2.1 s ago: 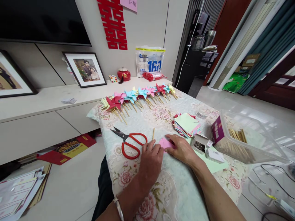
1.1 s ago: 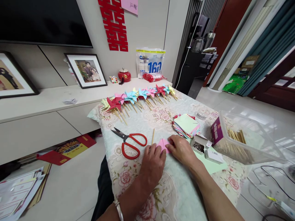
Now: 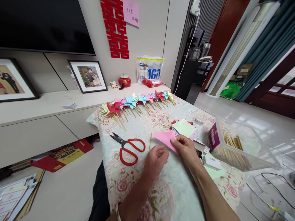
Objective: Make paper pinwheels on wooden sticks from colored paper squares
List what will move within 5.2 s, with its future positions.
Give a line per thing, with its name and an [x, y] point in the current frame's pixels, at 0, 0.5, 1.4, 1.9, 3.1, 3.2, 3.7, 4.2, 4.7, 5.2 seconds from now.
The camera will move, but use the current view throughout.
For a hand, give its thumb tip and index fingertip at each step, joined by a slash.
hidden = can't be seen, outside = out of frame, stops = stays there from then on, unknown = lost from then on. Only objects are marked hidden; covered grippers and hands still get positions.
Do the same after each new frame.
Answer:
pink paper square: [166, 139] [163, 146] [160, 149] [160, 145] [162, 151] stops
left hand: [168, 152]/[166, 149] [164, 145]/[162, 149] [160, 147]/[157, 150] [159, 150]/[162, 149] [155, 156]/[154, 148] [153, 163]/[157, 157] [162, 177]/[163, 161] [163, 178]/[163, 161] [166, 176]/[163, 159] [166, 176]/[162, 160]
right hand: [170, 139]/[176, 145] [167, 144]/[168, 145] [165, 150]/[161, 149] [165, 147]/[166, 150] [164, 149]/[164, 146] [164, 151]/[163, 147] [165, 152]/[163, 150] [168, 157]/[165, 159] [167, 153]/[165, 156] [166, 152]/[167, 153]

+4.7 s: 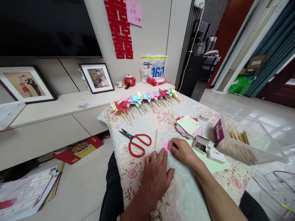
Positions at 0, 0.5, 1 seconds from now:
left hand: [171, 167]/[168, 152] [171, 167]/[168, 153] [164, 164]/[161, 149]

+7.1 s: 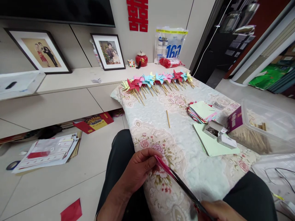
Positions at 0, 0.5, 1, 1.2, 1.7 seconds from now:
pink paper square: [163, 166] [166, 168] [169, 155] [176, 156] [177, 171]
red-handled scissors: hidden hidden [213, 168] [203, 156] [191, 155]
left hand: [159, 158]/[160, 157] [163, 161]/[164, 162] [164, 151]/[162, 151] [171, 154]/[168, 153] [169, 162]/[172, 149]

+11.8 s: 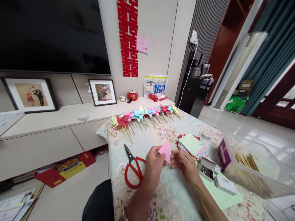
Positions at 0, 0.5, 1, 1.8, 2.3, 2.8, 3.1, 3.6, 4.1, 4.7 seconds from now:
pink paper square: [165, 152] [172, 156] [171, 157] [171, 158] [172, 159] [172, 161] [173, 161] [169, 159] [173, 161] [175, 162]
left hand: [166, 154]/[164, 149] [170, 155]/[168, 149] [171, 158]/[170, 150] [170, 157]/[170, 151] [170, 159]/[171, 153] [172, 158]/[170, 154] [173, 160]/[171, 156] [169, 155]/[168, 158] [172, 158]/[169, 154] [173, 157]/[171, 155]
right hand: [179, 149]/[172, 152] [173, 154]/[172, 152] [172, 154]/[171, 153] [171, 155]/[170, 154] [172, 154]/[170, 157] [178, 149]/[171, 151] [177, 150]/[171, 151] [179, 150]/[172, 151] [177, 151]/[171, 151] [176, 154]/[172, 152]

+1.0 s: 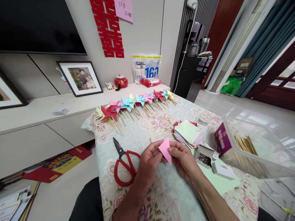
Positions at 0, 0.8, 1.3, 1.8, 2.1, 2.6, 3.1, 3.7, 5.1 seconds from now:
pink paper square: [166, 150] [165, 151] [167, 152] [166, 154] [168, 154] [163, 153] [167, 155] [170, 156] [166, 153]
left hand: [166, 151]/[164, 142] [164, 150]/[165, 143] [165, 152]/[165, 145] [166, 152]/[165, 146] [167, 153]/[166, 148] [163, 148]/[162, 151] [166, 151]/[163, 146] [168, 151]/[166, 147] [167, 153]/[166, 147]
right hand: [166, 148]/[165, 145] [166, 149]/[164, 147] [166, 147]/[165, 150] [173, 141]/[166, 143] [172, 142]/[166, 142] [174, 143]/[166, 143] [172, 144]/[165, 144] [171, 148]/[167, 145] [169, 149]/[167, 143]

